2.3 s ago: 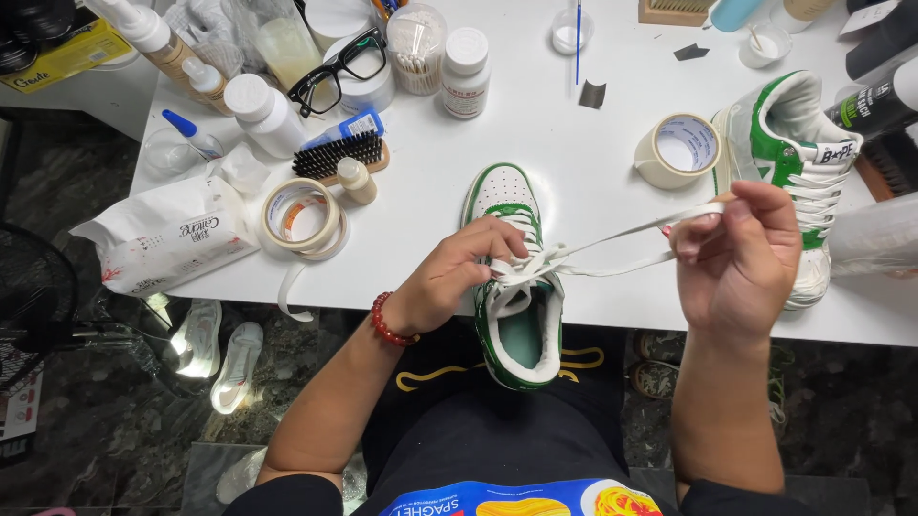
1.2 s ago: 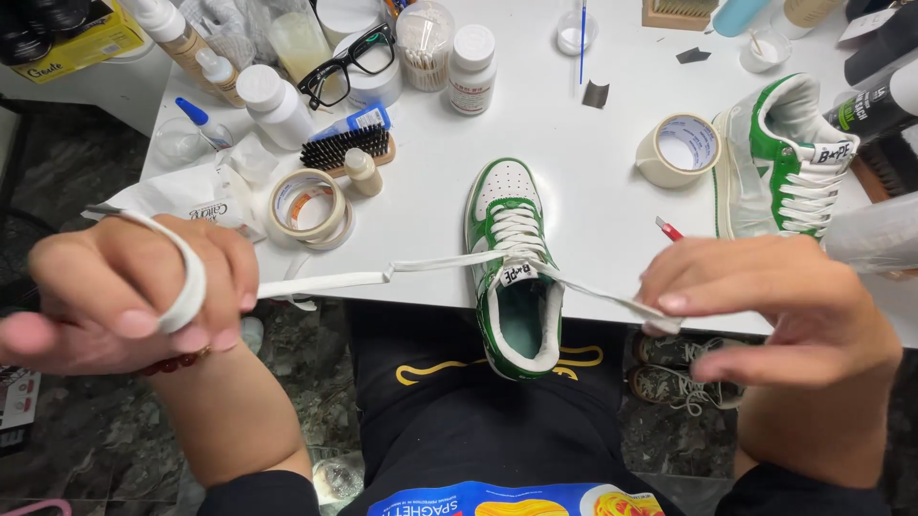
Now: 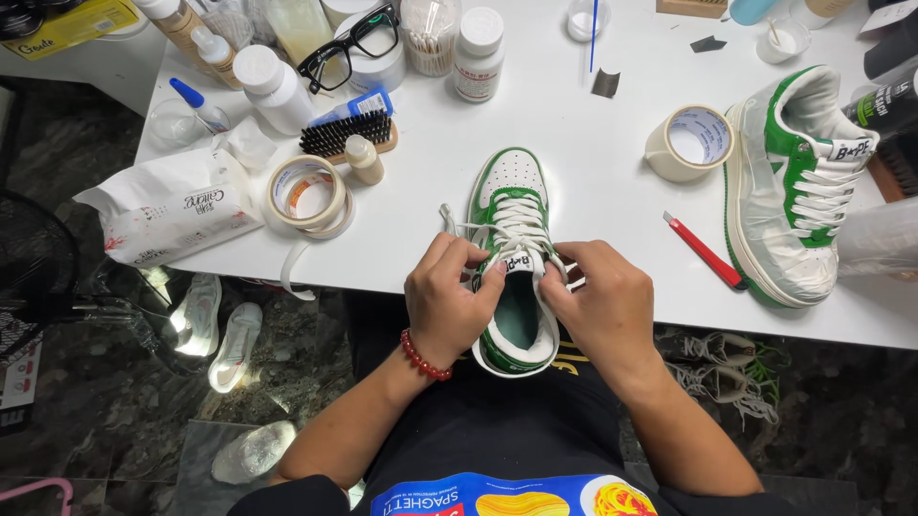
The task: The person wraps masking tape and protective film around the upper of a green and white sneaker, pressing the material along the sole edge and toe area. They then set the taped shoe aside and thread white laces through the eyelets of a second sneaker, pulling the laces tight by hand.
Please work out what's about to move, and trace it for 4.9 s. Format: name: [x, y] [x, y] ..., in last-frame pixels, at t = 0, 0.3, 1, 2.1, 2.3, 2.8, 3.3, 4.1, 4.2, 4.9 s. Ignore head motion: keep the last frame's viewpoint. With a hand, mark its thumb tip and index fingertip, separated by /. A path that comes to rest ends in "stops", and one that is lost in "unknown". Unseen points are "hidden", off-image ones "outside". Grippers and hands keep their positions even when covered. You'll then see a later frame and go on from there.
green and white sneaker: [514, 261] [512, 257] [513, 259] [515, 259] [517, 264] [447, 241] [438, 277] [402, 320] [399, 319] [312, 263]
white shoelace: [514, 236] [511, 234] [509, 234] [520, 229] [523, 236] [512, 270] [512, 271] [507, 329] [508, 316] [520, 289]
left hand: [500, 260]/[484, 260] [481, 251]/[471, 265] [509, 285]/[503, 250] [517, 269]/[520, 259] [510, 276]/[503, 239] [434, 313]/[408, 156] [454, 367]/[335, 238] [381, 367]/[295, 218] [391, 393]/[286, 230] [316, 358]/[188, 174]
right hand: [550, 267]/[557, 251] [562, 253]/[569, 252] [538, 289]/[527, 251] [541, 284]/[544, 247] [558, 278]/[554, 251] [559, 326]/[549, 296] [548, 283]/[548, 279] [586, 331]/[534, 284] [589, 344]/[537, 293] [732, 343]/[716, 300]

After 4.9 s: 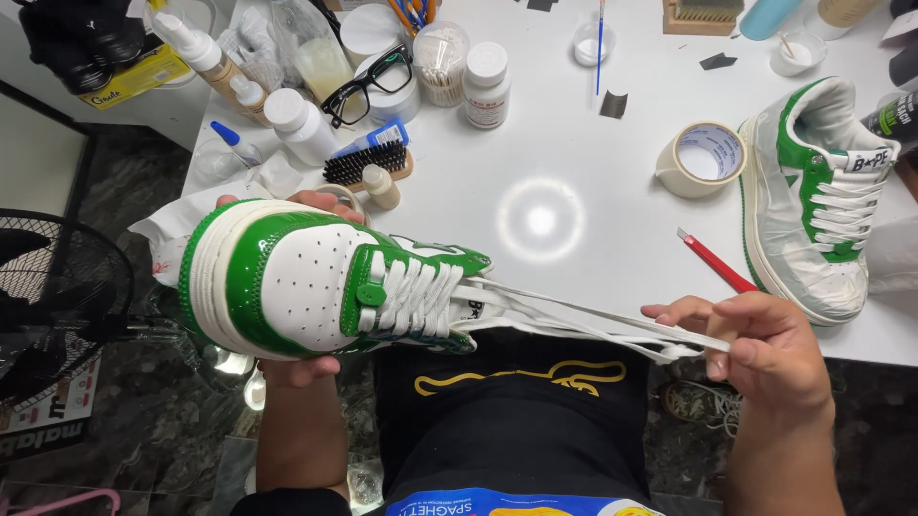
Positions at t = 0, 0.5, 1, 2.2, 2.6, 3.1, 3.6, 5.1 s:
green and white sneaker: [333, 282] [277, 277] [381, 278] [327, 268] [288, 271] [341, 298] [385, 271] [482, 277]
white shoelace: [531, 308] [467, 274] [469, 290] [556, 312] [539, 322] [490, 316] [534, 277] [482, 190]
left hand: [334, 366]/[232, 208] [134, 217]/[237, 209] [342, 350]/[315, 198] [345, 353]/[272, 195] [278, 347]/[239, 186] [180, 243]/[319, 221] [360, 328]/[332, 208] [463, 218]/[510, 252]
right hand: [745, 360]/[724, 315] [692, 278]/[688, 266] [519, 297]/[522, 288] [840, 334]/[756, 360] [856, 286]/[811, 279] [550, 382]/[551, 286] [618, 279]/[605, 269] [537, 144]/[539, 133]

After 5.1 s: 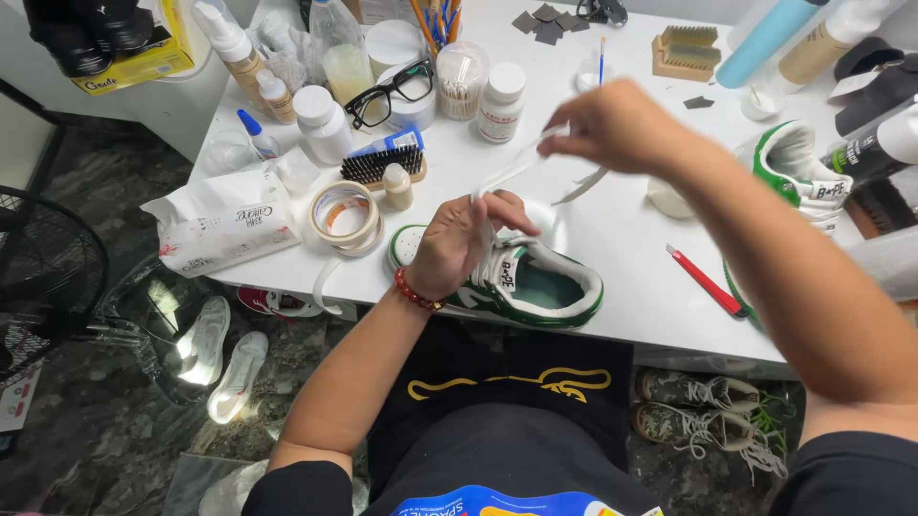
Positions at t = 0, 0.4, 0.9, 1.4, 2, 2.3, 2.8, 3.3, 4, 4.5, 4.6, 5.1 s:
white shoelace: [495, 186] [487, 230] [490, 256] [486, 253] [478, 260] [464, 270] [450, 270] [472, 259] [497, 248] [523, 262] [534, 264] [504, 285]
left hand: [481, 208]/[520, 246] [477, 216]/[501, 164] [497, 302]/[536, 223] [516, 282]/[533, 229] [478, 268]/[484, 250] [468, 261]/[474, 249] [436, 273]/[447, 263] [474, 270]/[468, 259] [495, 251]/[508, 249] [473, 247]/[492, 237] [485, 269]/[498, 255] [501, 288]/[522, 265]
right hand: [548, 150]/[549, 141] [519, 329]/[533, 319] [486, 360]/[511, 371] [486, 251]/[494, 200] [541, 225]/[522, 205] [513, 270]/[480, 203] [500, 285]/[450, 224] [501, 246]/[479, 208] [515, 232]/[498, 181] [591, 227]/[585, 221] [614, 241]/[608, 234] [551, 289]/[539, 261]

